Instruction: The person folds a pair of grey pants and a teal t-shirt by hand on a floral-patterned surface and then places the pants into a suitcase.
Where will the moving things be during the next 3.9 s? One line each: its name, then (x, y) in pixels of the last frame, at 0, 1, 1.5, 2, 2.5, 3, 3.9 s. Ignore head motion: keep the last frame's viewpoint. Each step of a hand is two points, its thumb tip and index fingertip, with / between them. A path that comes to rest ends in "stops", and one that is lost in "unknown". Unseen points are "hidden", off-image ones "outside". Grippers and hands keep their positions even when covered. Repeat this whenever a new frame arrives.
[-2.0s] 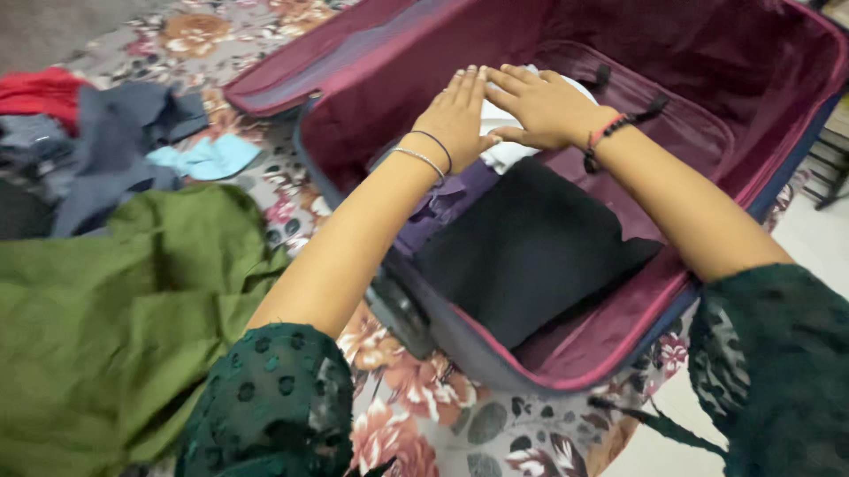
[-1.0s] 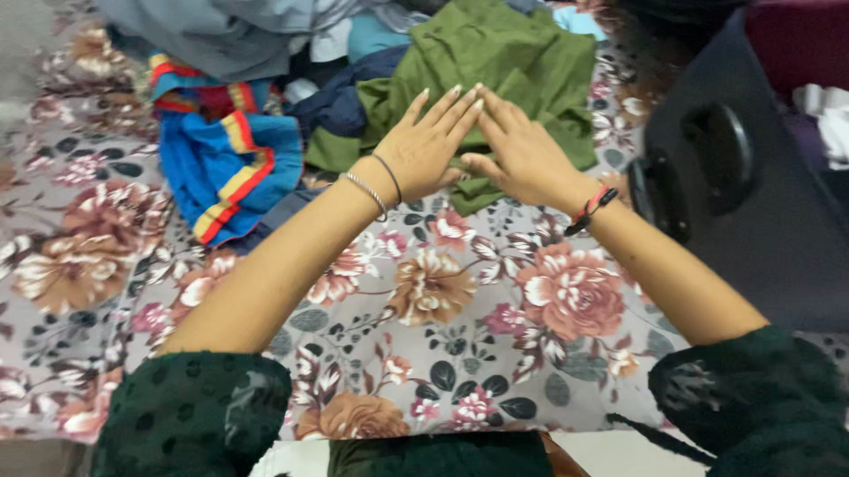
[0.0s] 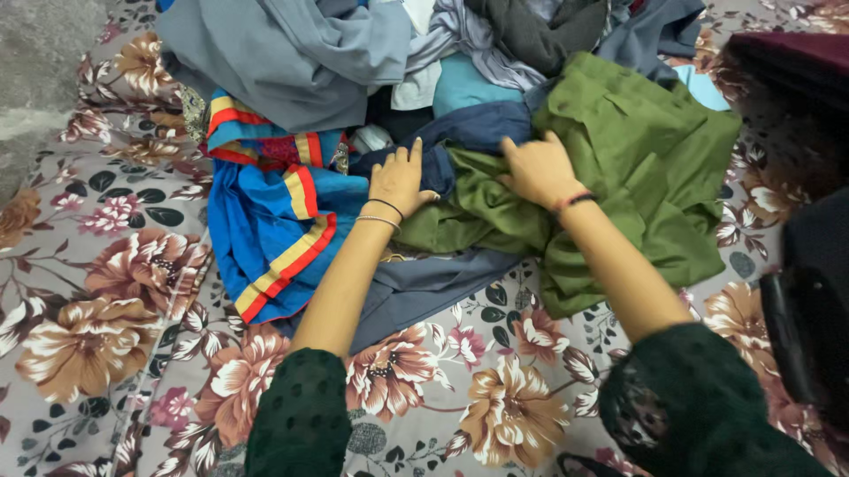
dark grey pants: (541, 32) (538, 19) (530, 51) (421, 246) (496, 379) (618, 389) (476, 426)
olive green shirt: (617, 166) (616, 212) stops
left hand: (436, 199)/(416, 139) (475, 150)/(470, 118) (485, 134)/(476, 100) (379, 253)/(372, 215) (449, 376)/(415, 317) (567, 322)/(560, 298) (397, 357)/(390, 327)
right hand: (500, 180)/(509, 149) (490, 84)/(498, 56) (479, 124)/(470, 118) (479, 261)/(477, 235) (528, 318)/(517, 285) (687, 361)/(669, 351) (520, 366)/(507, 346)

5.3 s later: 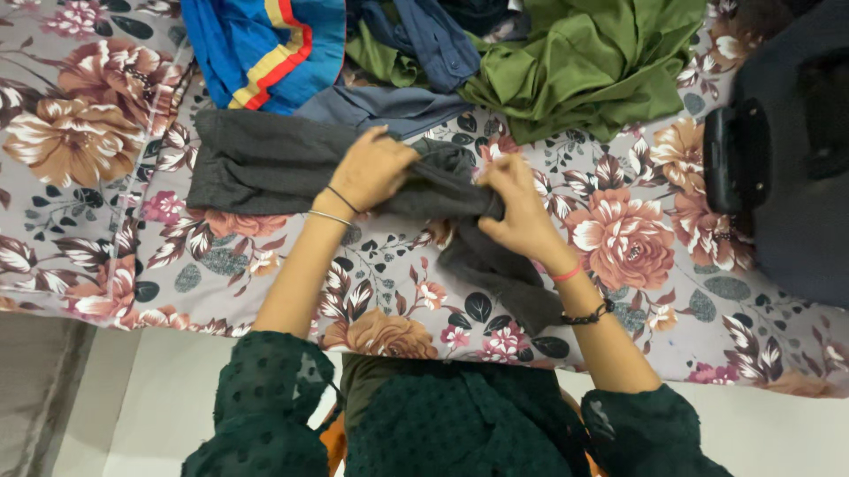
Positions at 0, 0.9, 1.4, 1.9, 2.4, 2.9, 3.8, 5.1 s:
dark grey pants: (418, 188) (425, 183) (418, 168) (395, 178) (448, 184) (422, 180) (434, 159) (465, 164)
left hand: (405, 174)/(419, 157) (381, 163)/(369, 121) (287, 182)/(235, 173) (215, 172)/(174, 122) (453, 199)/(470, 157) (395, 139)/(394, 104) (514, 197)/(522, 152) (544, 180)/(547, 168)
right hand: (483, 223)/(482, 182) (583, 165)/(570, 130) (378, 228)/(354, 200) (406, 236)/(390, 207) (596, 214)/(594, 191) (617, 175)/(612, 148) (656, 212)/(660, 171) (623, 239)/(660, 213)

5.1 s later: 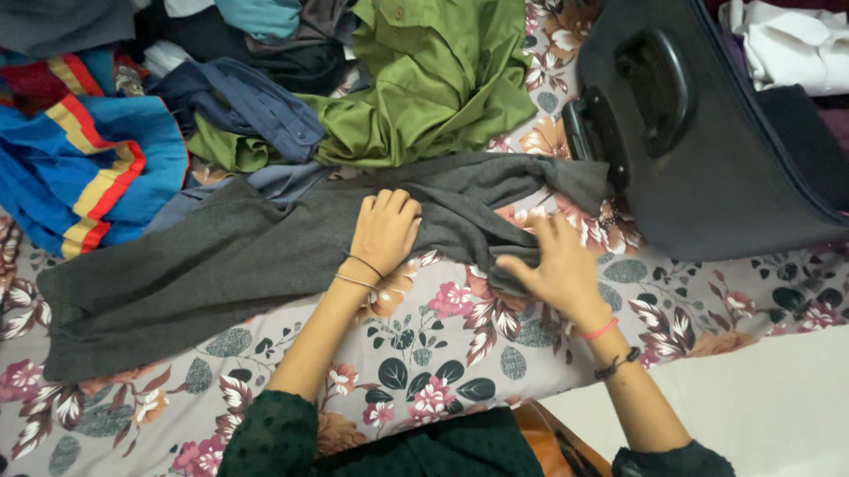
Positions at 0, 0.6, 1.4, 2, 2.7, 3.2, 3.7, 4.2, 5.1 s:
dark grey pants: (332, 236) (316, 229) (316, 201) (323, 246) (312, 257) (290, 241) (224, 284) (231, 285) (258, 276)
left hand: (419, 224)/(418, 212) (355, 200)/(352, 185) (309, 243)/(316, 231) (335, 296)/(323, 277) (297, 280)/(290, 269) (113, 310)/(47, 324) outside (252, 353)/(249, 326) (362, 241)/(350, 233)
right hand: (506, 263)/(531, 229) (580, 128)/(561, 115) (574, 190)/(598, 173) (614, 215)/(619, 174) (515, 220)/(511, 204) (276, 315)/(235, 283) (298, 327)/(267, 301) (368, 326)/(347, 312) (532, 217)/(551, 226)

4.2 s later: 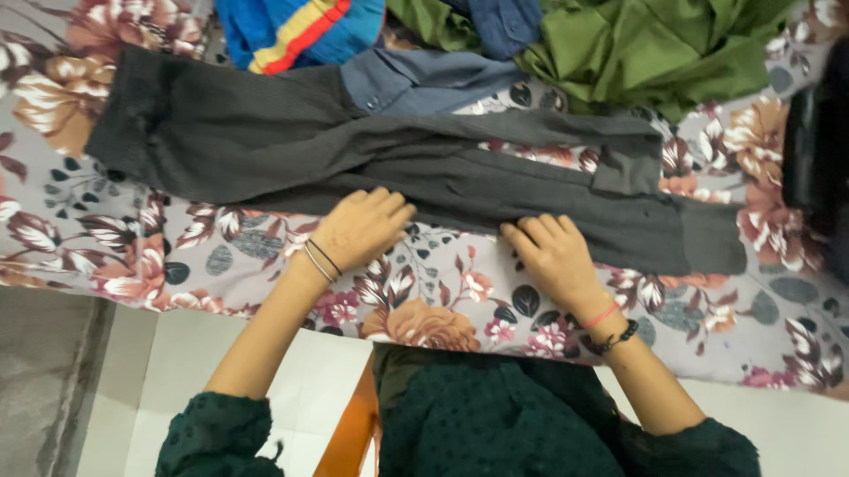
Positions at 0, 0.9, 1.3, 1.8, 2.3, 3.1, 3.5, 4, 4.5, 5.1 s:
dark grey pants: (405, 166) (413, 168) (416, 179) (426, 182) (454, 184) (452, 192) (443, 194) (433, 186) (425, 180) (423, 178)
left hand: (402, 238)/(408, 211) (527, 168)/(517, 156) (536, 172)/(532, 162) (488, 159)/(510, 118) (433, 172)/(449, 155) (463, 170)/(462, 162) (443, 166)/(422, 141) (486, 170)/(486, 157) (514, 196)/(520, 187) (532, 188)/(516, 178)
right hand: (517, 252)/(502, 232) (700, 205)/(716, 221) (711, 188)/(744, 179) (792, 153)/(792, 142) (831, 163)/(841, 148) (841, 206)/outside (814, 215)/(822, 201) (735, 218)/(738, 209) (729, 188)/(757, 197) (629, 240)/(652, 225)

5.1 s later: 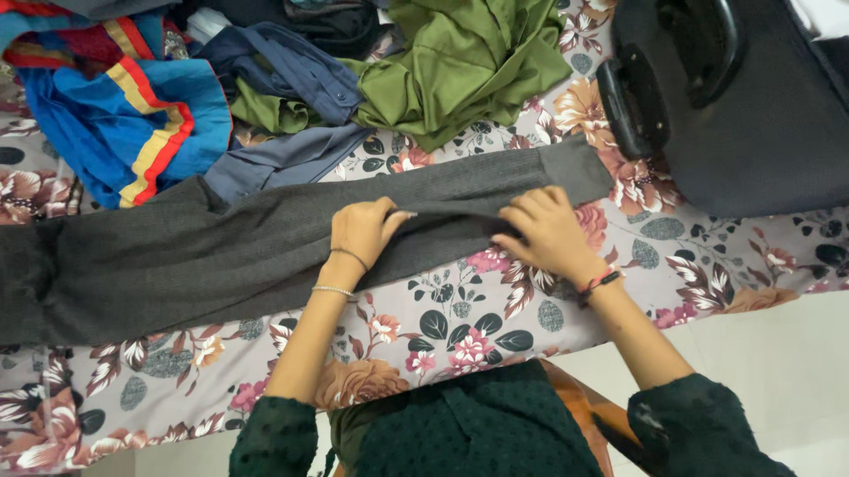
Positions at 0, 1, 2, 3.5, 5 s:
dark grey pants: (299, 245) (298, 240) (289, 234) (276, 249) (285, 244)
left hand: (408, 217)/(391, 214) (389, 279)/(381, 258) (199, 334)/(208, 273) (15, 316)/outside (105, 276)/(54, 258)
right hand: (499, 234)/(510, 215) (569, 158)/(588, 155) (295, 303)/(277, 290) (235, 334)/(211, 325) (291, 355)/(245, 321)

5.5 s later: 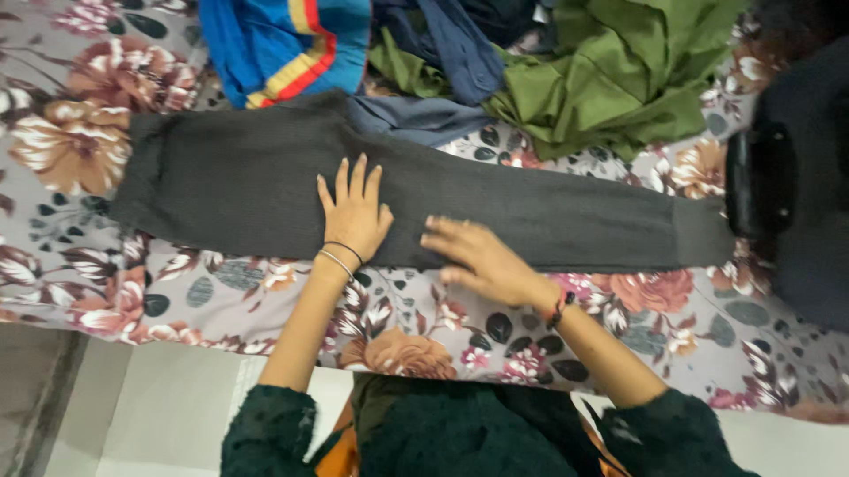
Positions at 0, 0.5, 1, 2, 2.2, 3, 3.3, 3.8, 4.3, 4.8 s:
dark grey pants: (405, 199) (420, 207) (430, 207) (427, 200) (428, 200) (441, 206) (432, 211) (419, 205) (394, 191) (371, 196)
left hand: (393, 214)/(380, 169) (432, 179)/(458, 148) (463, 183)/(462, 164) (559, 263)/(566, 240) (560, 261)/(567, 245) (586, 270)/(586, 261) (591, 269)/(589, 258) (591, 253)/(582, 207) (475, 173)/(497, 179) (472, 191)/(474, 159)
right hand: (442, 278)/(426, 239) (548, 197)/(547, 167) (614, 216)/(617, 189) (692, 234)/(710, 229) (718, 240)/(734, 238) (748, 242)/(752, 247) (739, 230)/(753, 234) (706, 205)/(728, 207) (497, 218)/(505, 200) (558, 248)/(560, 210)

